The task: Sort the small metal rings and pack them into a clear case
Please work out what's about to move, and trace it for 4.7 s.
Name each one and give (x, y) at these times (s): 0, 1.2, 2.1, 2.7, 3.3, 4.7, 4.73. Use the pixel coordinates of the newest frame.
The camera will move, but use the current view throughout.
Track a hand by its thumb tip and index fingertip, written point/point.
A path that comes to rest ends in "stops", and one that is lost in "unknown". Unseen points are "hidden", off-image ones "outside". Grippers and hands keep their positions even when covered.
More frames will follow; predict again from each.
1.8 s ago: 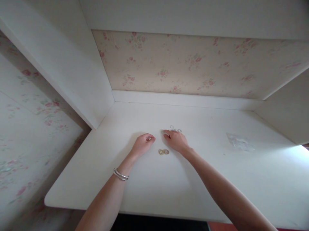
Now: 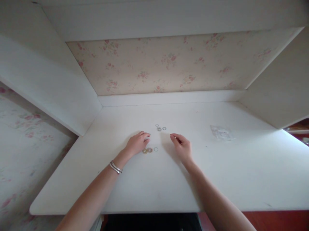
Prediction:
thin green ring: (149, 135) (157, 147) (157, 149) hidden hidden hidden hidden
thin blue-grey ring: (164, 128) (164, 128) (164, 128) (164, 128) (163, 129) (162, 148) (162, 148)
left hand: (149, 140)/(150, 137) (156, 145)/(156, 147) (150, 143)/(151, 145) (141, 141)/(142, 142) stops
right hand: (172, 136)/(170, 136) (171, 136)/(168, 136) (172, 136)/(169, 135) (166, 136)/(164, 135) (164, 130)/(163, 131) (165, 144)/(163, 143) (165, 142)/(163, 141)

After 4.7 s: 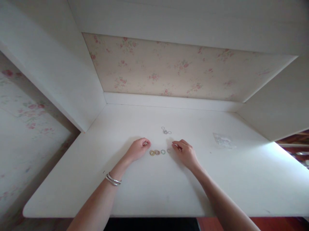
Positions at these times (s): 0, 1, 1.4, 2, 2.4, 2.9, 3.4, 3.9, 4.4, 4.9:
thin blue-grey ring: (170, 132) (170, 150) (168, 150) (171, 151) hidden hidden hidden hidden hidden hidden
thin blue-grey ring: (163, 128) (163, 128) (163, 128) (163, 128) (162, 128) (162, 139) (172, 151) (171, 151) hidden hidden
left hand: (150, 144)/(150, 145) (150, 144)/(150, 145) (150, 143)/(150, 144) (164, 130)/(164, 130) (161, 129)/(162, 130) (163, 139)/(164, 141) (171, 151)/(173, 154) (164, 140)/(163, 141) (154, 142)/(154, 144) (153, 142)/(153, 143)
right hand: (174, 145)/(171, 144) (173, 151)/(170, 153) (172, 152)/(169, 153) (183, 144)/(179, 145) (182, 144)/(178, 145) (181, 144)/(177, 145) (181, 145)/(177, 145) (180, 146)/(176, 147) (171, 134)/(167, 132) (167, 131)/(166, 135)

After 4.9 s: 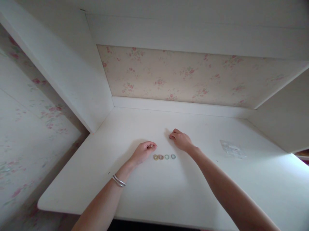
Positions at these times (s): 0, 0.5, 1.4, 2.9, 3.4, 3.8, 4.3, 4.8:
thin blue-grey ring: (170, 137) (175, 155) (175, 156) hidden hidden hidden hidden hidden
thin green ring: hidden (171, 138) (171, 138) (170, 157) (170, 157) hidden hidden hidden
thin pinkish ring: hidden hidden hidden (172, 138) (172, 138) (172, 138) (172, 141) (160, 157)
left hand: (157, 147)/(157, 147) (157, 146)/(157, 147) (168, 144)/(167, 144) (172, 157)/(172, 160) (160, 146)/(160, 147) (153, 147)/(153, 147) stops
right hand: (171, 136)/(170, 139) (178, 154)/(174, 154) (190, 149)/(186, 150) (189, 149)/(185, 149) (187, 151)/(183, 151) (175, 145)/(172, 141) (174, 142)/(172, 142) (164, 158)/(161, 158)

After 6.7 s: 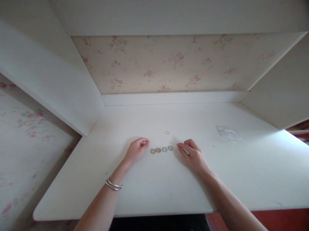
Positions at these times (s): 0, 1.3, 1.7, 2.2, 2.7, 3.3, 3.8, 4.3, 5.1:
thin dark ring: (167, 133) (168, 133) (172, 146) (171, 147) (171, 147) hidden hidden hidden hidden
left hand: (149, 142)/(150, 143) (170, 134)/(169, 135) (173, 145)/(174, 148) (173, 146)/(173, 149) (152, 139)/(151, 139) stops
right hand: (180, 147)/(177, 145) (188, 136)/(183, 136) (187, 136)/(182, 136) (187, 137)/(182, 137) (185, 137)/(182, 138) (184, 139)/(181, 139) (183, 140)/(180, 140) (182, 141)/(179, 141) (190, 137)/(187, 137)

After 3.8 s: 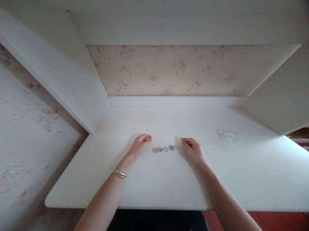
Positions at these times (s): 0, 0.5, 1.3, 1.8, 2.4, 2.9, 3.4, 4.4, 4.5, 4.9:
clear plastic compartment case: (228, 137) (228, 137) (228, 137) (228, 137) (192, 131) (151, 136) (153, 137) (151, 135) (150, 134) (154, 133)
clear plastic lid: hidden hidden hidden hidden hidden (151, 135) (153, 136) (178, 129) (179, 129) (181, 131)
left hand: (152, 138)/(152, 139) (152, 138)/(152, 139) (153, 138)/(153, 139) (152, 138)/(153, 139) (153, 138)/(153, 138) (152, 141)/(156, 131) (157, 142)/(158, 136) (148, 133)/(148, 127) (147, 133)/(147, 126) (151, 132)/(151, 128)
right hand: (183, 141)/(181, 141) (182, 141)/(180, 141) (190, 138)/(187, 138) (223, 137)/(231, 133) (196, 132)/(197, 129) (157, 144)/(155, 135) (160, 147)/(157, 138) (185, 128)/(182, 130) (187, 128)/(184, 129) (188, 132)/(186, 133)

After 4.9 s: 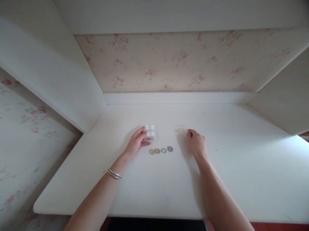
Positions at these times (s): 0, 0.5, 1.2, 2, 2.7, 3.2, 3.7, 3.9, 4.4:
clear plastic compartment case: (151, 133) (153, 135) (157, 136) stops
clear plastic lid: (181, 131) (184, 132) (187, 133) stops
right hand: (189, 132)/(186, 132) (193, 134)/(191, 135) (196, 135)/(194, 135) (176, 135)/(173, 134) (173, 136)/(170, 135) (172, 137)/(169, 136) (166, 141)/(163, 141) (160, 149)/(157, 149) (154, 155)/(152, 154)

